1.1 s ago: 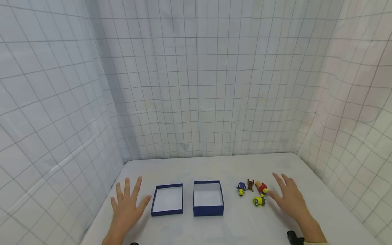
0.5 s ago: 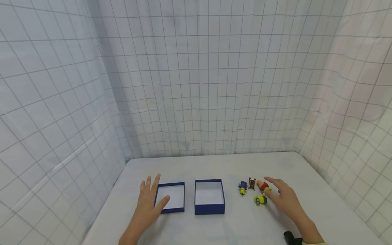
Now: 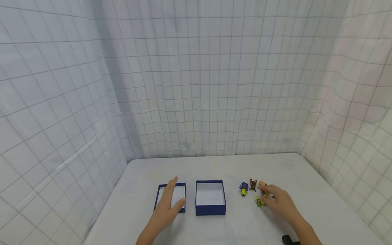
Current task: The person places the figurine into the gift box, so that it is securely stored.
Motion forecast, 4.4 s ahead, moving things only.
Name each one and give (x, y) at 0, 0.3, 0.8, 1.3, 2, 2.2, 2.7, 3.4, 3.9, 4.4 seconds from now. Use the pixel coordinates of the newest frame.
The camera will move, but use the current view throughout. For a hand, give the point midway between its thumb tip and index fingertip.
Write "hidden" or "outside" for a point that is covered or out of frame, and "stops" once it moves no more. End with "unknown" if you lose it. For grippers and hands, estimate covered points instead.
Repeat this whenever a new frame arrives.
two-eyed yellow Minion figurine: (260, 201) (260, 201) (260, 201) (261, 203) (255, 205) (252, 205) (251, 204) (247, 203) (241, 204) (238, 200)
left hand: (176, 186) (187, 188) (192, 195) stops
right hand: (253, 192) (250, 198) (251, 202) (249, 204) (243, 202) (242, 202) (241, 200) (238, 198) (233, 200) (230, 196)

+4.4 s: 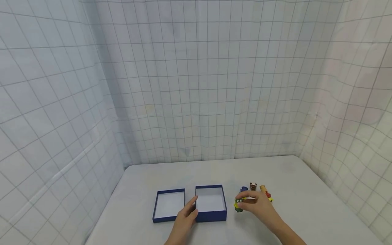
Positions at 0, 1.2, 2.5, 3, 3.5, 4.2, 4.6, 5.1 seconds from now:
two-eyed yellow Minion figurine: (239, 205) (219, 198) (208, 204) (205, 207) (203, 208) stops
right hand: (230, 201) (211, 192) (200, 200) (197, 203) (195, 205) (195, 206) (195, 207) (197, 205)

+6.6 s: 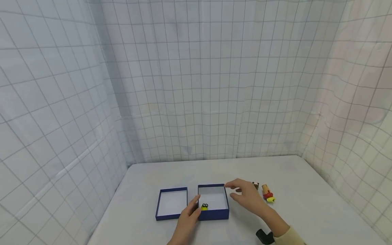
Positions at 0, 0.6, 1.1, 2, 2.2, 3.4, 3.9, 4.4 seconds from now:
right hand: (221, 190) (229, 190) (234, 190) (236, 194) (236, 195) (235, 199) (235, 198) (233, 196)

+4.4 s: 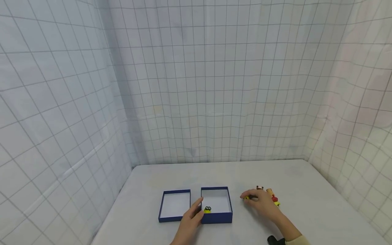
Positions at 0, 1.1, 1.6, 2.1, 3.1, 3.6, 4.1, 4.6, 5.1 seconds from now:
Minion figurine in blue outfit: (250, 197) (244, 197) (243, 197) (242, 196) (234, 192) (228, 195) (223, 198) (219, 201) (218, 202)
right hand: (237, 199) (234, 195) (233, 191) (232, 188) (226, 185) (221, 188) (217, 191) (213, 195) (211, 196)

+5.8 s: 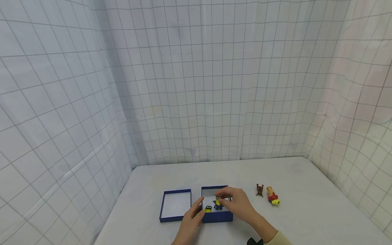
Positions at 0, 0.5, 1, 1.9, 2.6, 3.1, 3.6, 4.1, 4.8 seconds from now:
right hand: (210, 198) (208, 203) (209, 204) (213, 206) (213, 207) (213, 206) (213, 204) (215, 198) (226, 188)

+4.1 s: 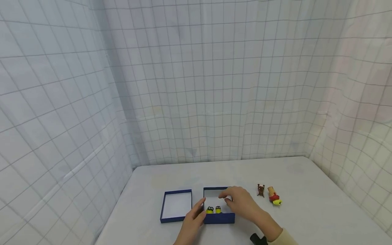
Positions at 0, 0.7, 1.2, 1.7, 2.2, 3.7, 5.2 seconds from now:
small brown animal figurine: (261, 191) (261, 191) (261, 191) (261, 191) (261, 191) (258, 189) (254, 186)
right hand: (215, 198) (227, 188) (238, 183) (245, 182) (250, 184) (248, 188) (243, 185)

